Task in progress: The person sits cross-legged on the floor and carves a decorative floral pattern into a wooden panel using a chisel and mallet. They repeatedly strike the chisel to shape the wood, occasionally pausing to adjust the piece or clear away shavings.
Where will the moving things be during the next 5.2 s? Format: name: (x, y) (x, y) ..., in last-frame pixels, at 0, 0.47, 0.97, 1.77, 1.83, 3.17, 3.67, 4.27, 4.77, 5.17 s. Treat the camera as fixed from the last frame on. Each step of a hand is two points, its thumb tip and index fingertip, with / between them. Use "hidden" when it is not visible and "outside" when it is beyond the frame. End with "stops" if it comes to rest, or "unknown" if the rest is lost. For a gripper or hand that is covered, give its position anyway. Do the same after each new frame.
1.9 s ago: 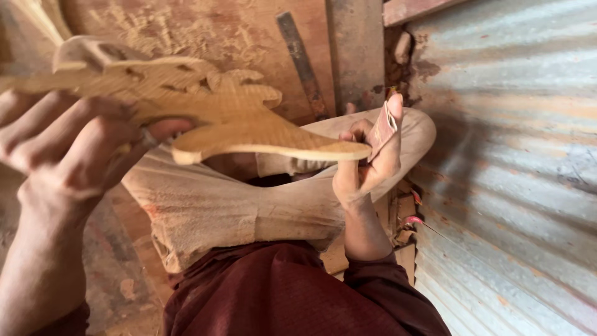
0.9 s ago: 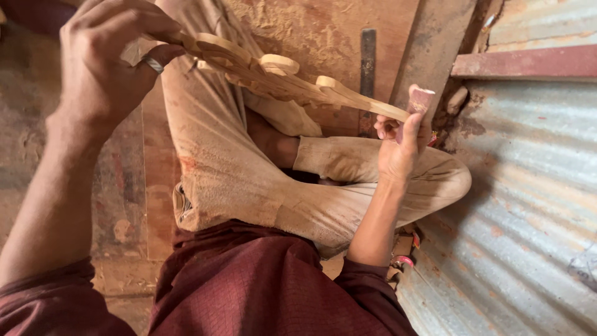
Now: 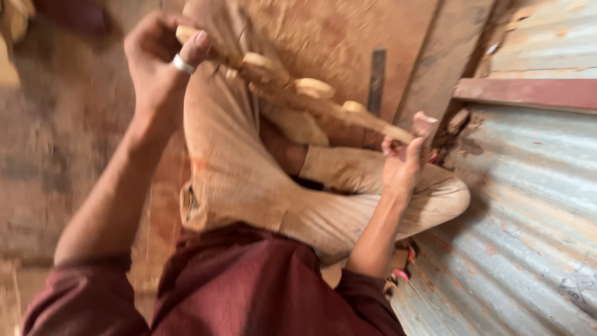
carved wooden floral panel: (289, 89) (309, 26) (317, 57) (306, 23) (298, 19) (313, 60) (310, 61) (311, 62) (309, 61) (305, 62)
small folded reddish sandpaper: (423, 129) (422, 124) (372, 99) (395, 95) (389, 89) (387, 97) (391, 99) (374, 91) (385, 99) (379, 85)
left hand: (203, 36)/(196, 29) outside (343, 57)/(352, 9) (342, 38)/(347, 36) (342, 34)/(345, 32) (354, 74)/(356, 74) (351, 76)/(363, 69) (356, 79)/(361, 74) (348, 79)/(349, 77) (350, 80)/(352, 76)
right hand: (423, 140)/(423, 115) (418, 130)/(418, 104) (371, 98)/(370, 87) (388, 99)/(409, 83) (384, 94)/(401, 77) (372, 109)/(384, 86) (376, 107)/(393, 82) (368, 116)/(379, 91) (369, 109)/(381, 87) (374, 108)/(392, 80)

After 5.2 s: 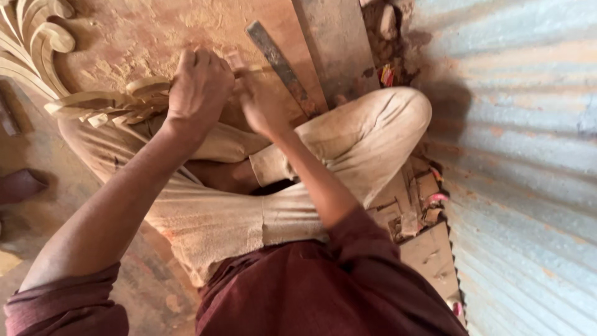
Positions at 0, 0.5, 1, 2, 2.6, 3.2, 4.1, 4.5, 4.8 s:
small folded reddish sandpaper: (235, 63) (233, 67) (233, 63) (244, 67) (232, 66) (233, 64) (255, 63) (231, 61) (232, 62)
left hand: (211, 78)/(207, 74) (216, 73)/(211, 74) (221, 68)/(212, 77) (217, 72)/(212, 66) (210, 77)/(206, 76) (205, 78)/(200, 75) (203, 73)/(202, 76) (208, 68)/(205, 71) (212, 65)/(205, 74)
right hand: (250, 86)/(243, 49) (247, 82)/(237, 47) (238, 81)/(234, 52) (251, 88)/(244, 57) (244, 90)/(238, 56) (244, 87)/(237, 68) (250, 84)/(245, 51) (245, 85)/(238, 54) (247, 83)/(244, 74)

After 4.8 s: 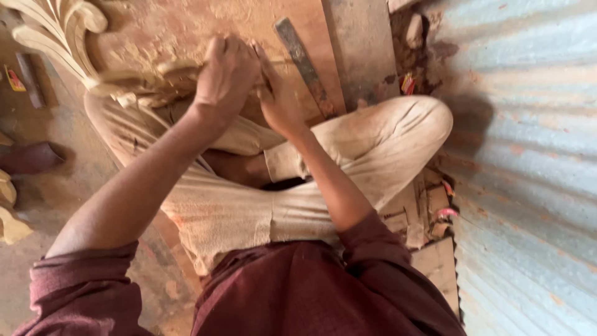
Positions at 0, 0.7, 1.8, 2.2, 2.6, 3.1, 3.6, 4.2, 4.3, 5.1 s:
small folded reddish sandpaper: (257, 56) (278, 62) (278, 60) (260, 66) (280, 61) (274, 58) (259, 61) (257, 55) (285, 62) (282, 60)
right hand: (269, 78)/(268, 69) (272, 77)/(261, 52) (273, 74)/(257, 44) (269, 82)/(264, 47) (271, 82)/(270, 51) (273, 80)/(277, 52) (268, 79)/(257, 51) (273, 78)/(272, 45) (275, 79)/(277, 53) (279, 86)/(280, 60)

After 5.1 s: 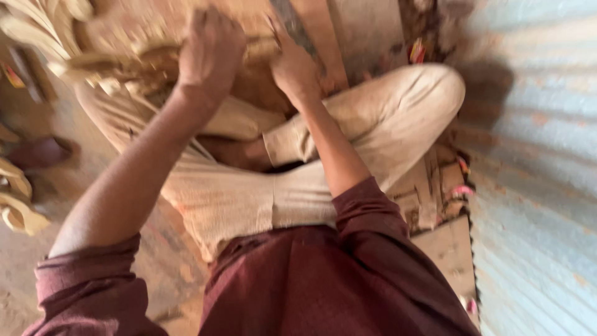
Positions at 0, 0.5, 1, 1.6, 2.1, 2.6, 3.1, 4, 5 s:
small folded reddish sandpaper: (273, 30) (244, 29) (246, 32) (251, 41) (262, 36) (272, 31) (274, 29) (276, 37) (247, 42)
right hand: (271, 59)/(271, 30) (263, 52)/(260, 36) (269, 53)/(261, 14) (259, 55)/(252, 25) (265, 54)/(259, 18) (261, 53)/(259, 21) (268, 57)/(263, 21) (264, 58)/(252, 21) (265, 57)/(261, 27)

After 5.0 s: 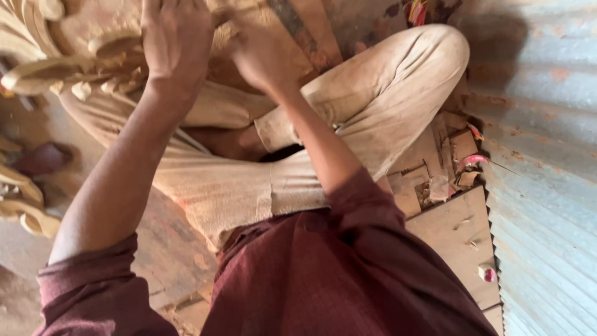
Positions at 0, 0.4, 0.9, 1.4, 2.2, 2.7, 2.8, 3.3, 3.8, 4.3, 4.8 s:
carved wooden floral panel: (129, 63) (132, 53) (142, 39) (137, 10) (146, 10) (147, 22) (144, 23) (149, 31) (140, 35) (138, 47) (133, 49)
small folded reddish sandpaper: (222, 17) outside outside outside outside outside outside outside (231, 1) outside outside
left hand: (188, 16)/(188, 16) (192, 5)/(186, 3) (196, 1)/(189, 2) outside outside outside (193, 4)/outside outside/(190, 8) (200, 6)/outside (197, 8)/outside (197, 9)/(193, 2)
right hand: (245, 32)/outside (245, 22)/outside (243, 20)/outside outside (237, 9)/outside (245, 5)/outside (235, 15)/outside (246, 13)/outside (243, 13)/outside (235, 20)/outside (246, 24)/outside

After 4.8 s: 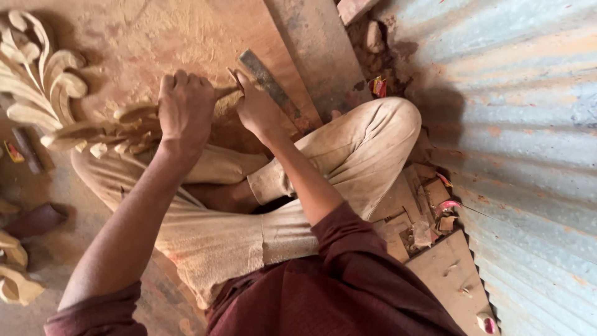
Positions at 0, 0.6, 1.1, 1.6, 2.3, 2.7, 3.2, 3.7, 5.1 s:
carved wooden floral panel: (145, 126) (146, 125) (147, 123) (147, 124) (149, 124) (147, 126) (148, 127) (155, 122) (147, 82)
small folded reddish sandpaper: (236, 80) (237, 79) (234, 80) (216, 85) (245, 80) (222, 84) (244, 83) (237, 75) hidden
left hand: (200, 96)/(197, 91) (196, 94)/(195, 88) (219, 95)/(195, 95) (196, 93)/(193, 88) (200, 87)/(194, 93) (195, 90)/(194, 86) (201, 91)/(197, 89) (197, 93)/(192, 87) (193, 70)/(188, 74)
right hand: (239, 105)/(236, 72) (239, 100)/(232, 69) (238, 98)/(226, 66) (242, 103)/(232, 72) (249, 107)/(245, 77) (241, 104)/(233, 82) (250, 99)/(237, 69) (242, 95)/(233, 70) (221, 84)/(217, 58)

